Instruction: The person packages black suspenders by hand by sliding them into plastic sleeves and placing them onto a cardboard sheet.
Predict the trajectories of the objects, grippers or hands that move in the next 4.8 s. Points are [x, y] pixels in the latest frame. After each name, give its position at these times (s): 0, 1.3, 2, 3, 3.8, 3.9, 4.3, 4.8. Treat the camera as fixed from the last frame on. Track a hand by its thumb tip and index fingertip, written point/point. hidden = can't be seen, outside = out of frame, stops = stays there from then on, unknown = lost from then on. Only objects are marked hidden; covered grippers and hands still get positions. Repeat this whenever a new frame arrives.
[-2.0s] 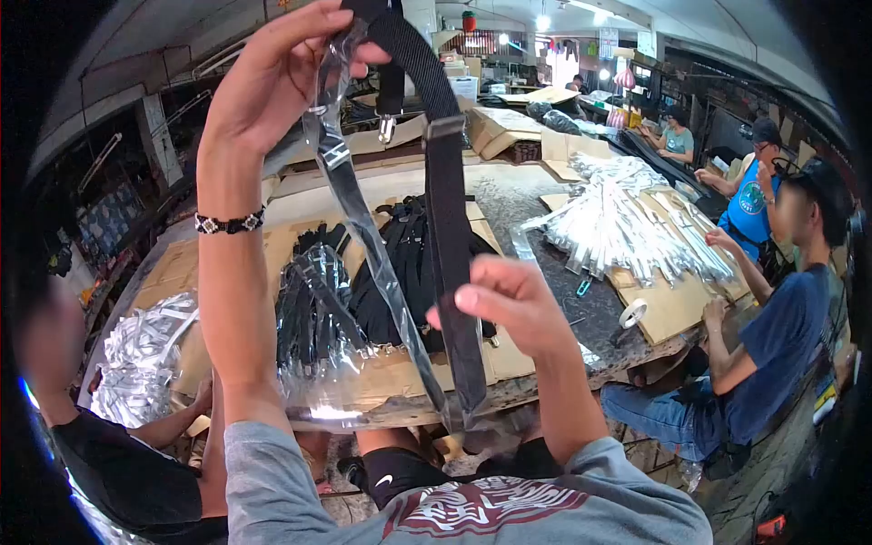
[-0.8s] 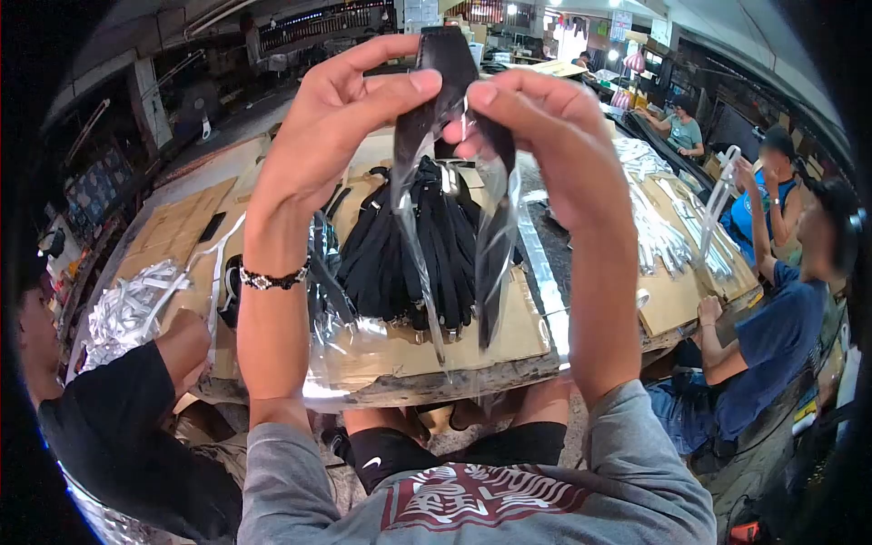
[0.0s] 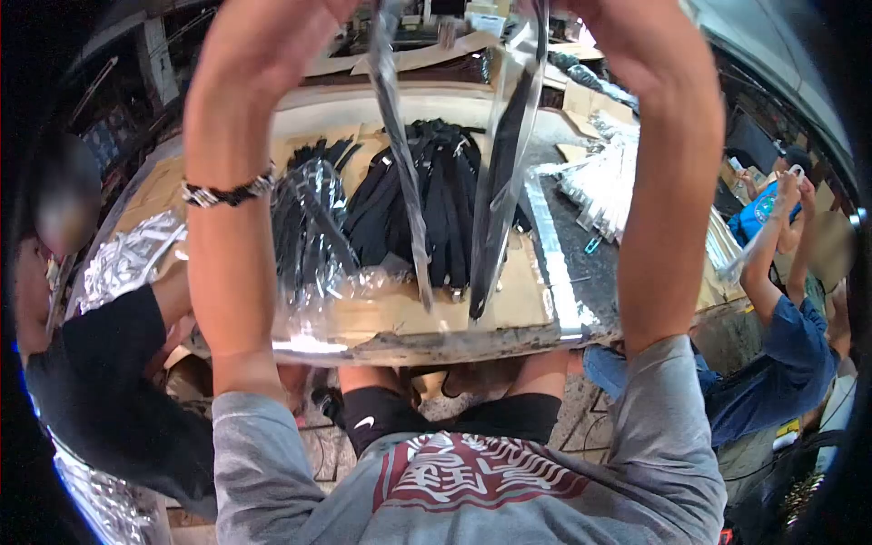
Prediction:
black suspenders: [511, 95] [283, 166] [305, 191] [312, 210] stops
clear plastic sleeve: [501, 177] [331, 240] [349, 252] [338, 233] stops
left hand: outside [269, 139]/[273, 132] [290, 140]/[292, 149] [273, 112]/[272, 113] [392, 402]/[386, 403] [395, 397]/[389, 398] [397, 390]/[390, 392] [398, 386]/[390, 388]
right hand: outside [282, 139]/[291, 141] [292, 157]/[297, 160] [343, 181]/[347, 182] [451, 399]/[452, 394] [466, 406]/[465, 397] [466, 406]/[466, 401] [456, 397]/[455, 396]

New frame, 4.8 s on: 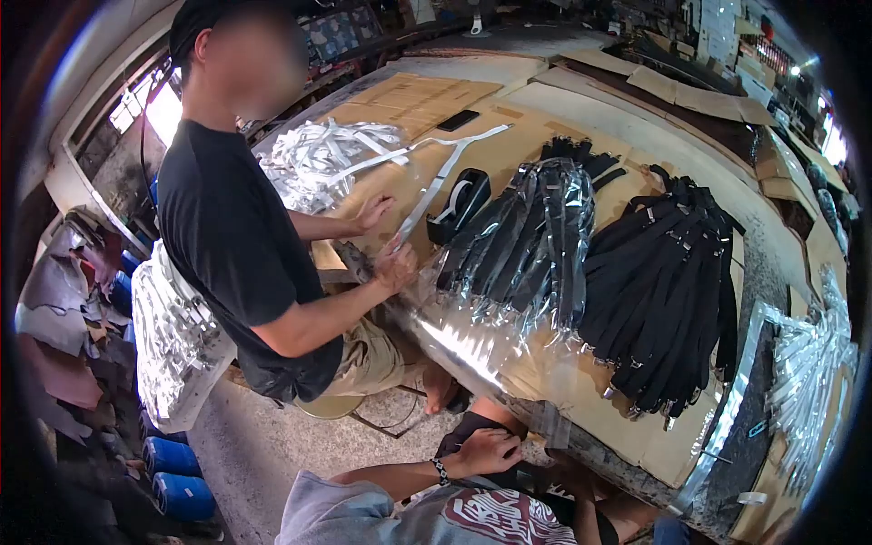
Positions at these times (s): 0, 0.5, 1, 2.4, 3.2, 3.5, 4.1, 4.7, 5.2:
clear plastic sleeve: [729, 406] [729, 406] [729, 406] [729, 406] [729, 406] [729, 406] [729, 406] [721, 428] [717, 493]
left hand: [521, 451]/[513, 446] [520, 451]/[517, 443] [520, 451]/[515, 445] [521, 450]/[515, 445] [524, 450]/[516, 449] [526, 450]/[515, 451] [540, 459]/[534, 460] [624, 349]/[613, 335] [631, 310]/[627, 308]
right hand: [553, 473]/[553, 471] [551, 470]/[552, 463] [557, 470]/[557, 466] [561, 478]/[559, 481] [562, 482]/[564, 478] [686, 509]/[682, 510] [686, 517]/[683, 527] [685, 520]/[679, 528] outside

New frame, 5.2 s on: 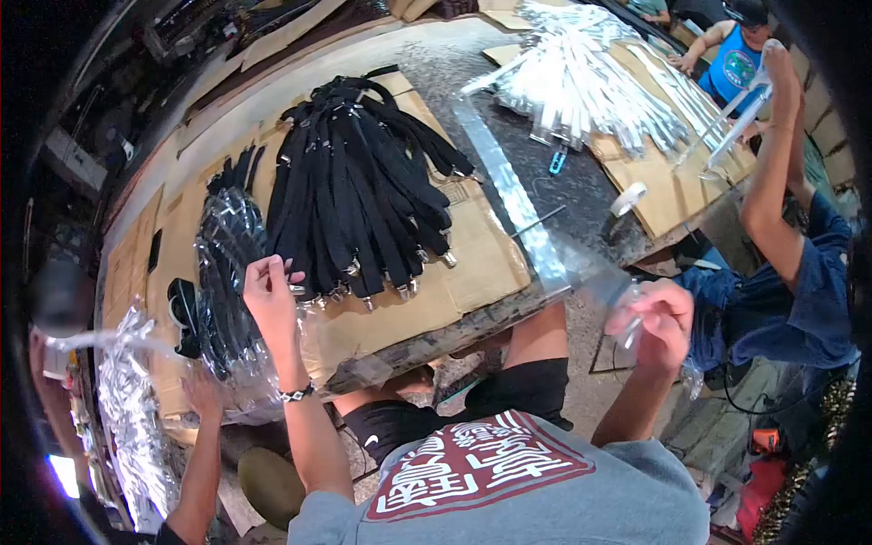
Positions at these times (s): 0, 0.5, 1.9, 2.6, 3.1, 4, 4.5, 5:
black suspenders: [297, 204] [316, 220] [320, 248] [318, 241] [308, 256] [305, 245] [301, 253] [307, 247]
clear plastic sleeve: [552, 252] [729, 306] [388, 342] [388, 338] [393, 326] [386, 324] [385, 335] [381, 322]
left hand: [277, 259]/[281, 258] [310, 289]/[310, 272] [320, 356]/[327, 345] [323, 350]/[331, 349] [321, 364]/[329, 358] [317, 349]/[324, 352] [305, 351]/[317, 355] [297, 351]/[310, 348]

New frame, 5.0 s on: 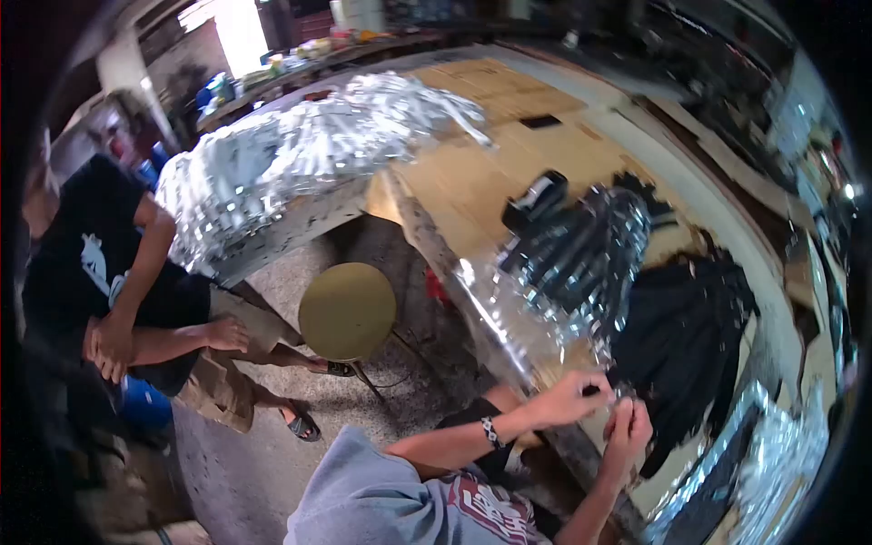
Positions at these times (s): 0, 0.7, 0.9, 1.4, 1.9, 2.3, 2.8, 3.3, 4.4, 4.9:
black suspenders: [654, 341] [685, 343] [686, 349] [676, 348] [688, 361] [691, 358] [678, 365] [692, 372] [787, 381] [777, 402]
clear plastic sleeve: [599, 422] [650, 434] [648, 439] [638, 436] [653, 447] [666, 459] [666, 492] outside outside [760, 538]
left hand: [611, 392]/[609, 398] [646, 384]/[673, 356] [654, 399]/[681, 371] [645, 402]/[672, 382] [648, 412]/[661, 399] [648, 406]/[662, 379] [653, 352]/[652, 366] [678, 305]/[680, 316] [819, 409]/[829, 366] [784, 409]/[800, 380]
right hand: [629, 401]/[618, 418] [630, 424]/[630, 428] [625, 427]/[628, 429] [618, 429]/[623, 431] [620, 422]/[615, 417] [627, 430]/[615, 436] [646, 471]/[638, 472] [627, 534]/[620, 532] [643, 492]/[643, 479] [713, 465]/[713, 456]

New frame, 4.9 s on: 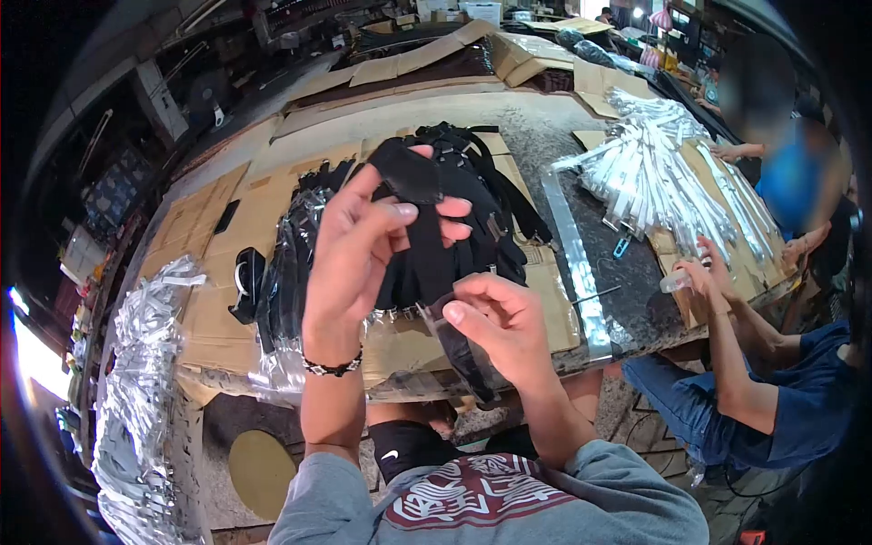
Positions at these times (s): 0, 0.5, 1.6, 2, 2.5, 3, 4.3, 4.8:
black suspenders: [420, 204] [429, 227] [393, 248] [432, 228] [452, 257] [457, 252] [450, 253] [435, 253]
clear plastic sleeve: [463, 354] [453, 339] [361, 323] [373, 328] [383, 308] stops
clear plastic sleeve: [578, 266] [578, 266] [578, 266] [578, 266] [578, 266] [578, 266] [670, 356] [741, 402]
left hand: [407, 208]/[426, 157] [419, 235]/[421, 187] [305, 192]/[317, 130] [391, 184]/[397, 164] [429, 259]/[429, 278] [506, 365]/[516, 370] [480, 363]/[481, 346] [485, 400]/[488, 352]
right hand: [446, 309]/[446, 301] [439, 252]/[435, 248] [495, 380]/[477, 369] [510, 391]/[498, 391] [511, 381]/[499, 383] [564, 381]/[566, 386] [727, 376]/[722, 363] [820, 404]/[819, 393]

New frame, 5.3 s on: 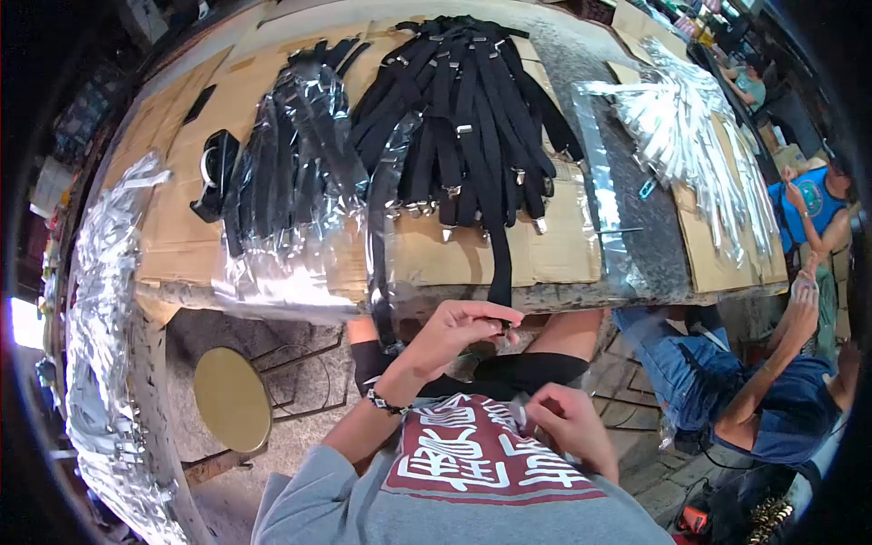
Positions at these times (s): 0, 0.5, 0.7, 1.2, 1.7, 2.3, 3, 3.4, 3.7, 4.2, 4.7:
black suspenders: [450, 136] [475, 137] [497, 132] [505, 126] [495, 130] [477, 127] [491, 135] [487, 140] stops
clear plastic sleeve: [515, 402] [531, 330] [506, 328] [494, 309] [504, 315] [495, 309] [494, 309] [496, 312] [496, 316] [513, 330] [545, 353]
left hand: [496, 328]/[515, 314] [510, 289]/[507, 280] [500, 278]/[497, 279] [493, 255]/[477, 281] [496, 275]/[489, 285] [488, 273]/[483, 274] [493, 256]/[505, 208] [503, 268]/[514, 221] [504, 267]/[518, 227] [496, 238]/[505, 214] [533, 276]/[529, 232]
right hand: [531, 408]/[534, 412] [541, 294]/[539, 294] [522, 302]/[519, 290] [514, 276]/[511, 283] [516, 279]/[514, 279] [500, 284]/[504, 277] [508, 300]/[507, 297] [506, 306]/[505, 301] [500, 303]/[501, 296] [514, 298]/[511, 297] [540, 304]/[532, 303]

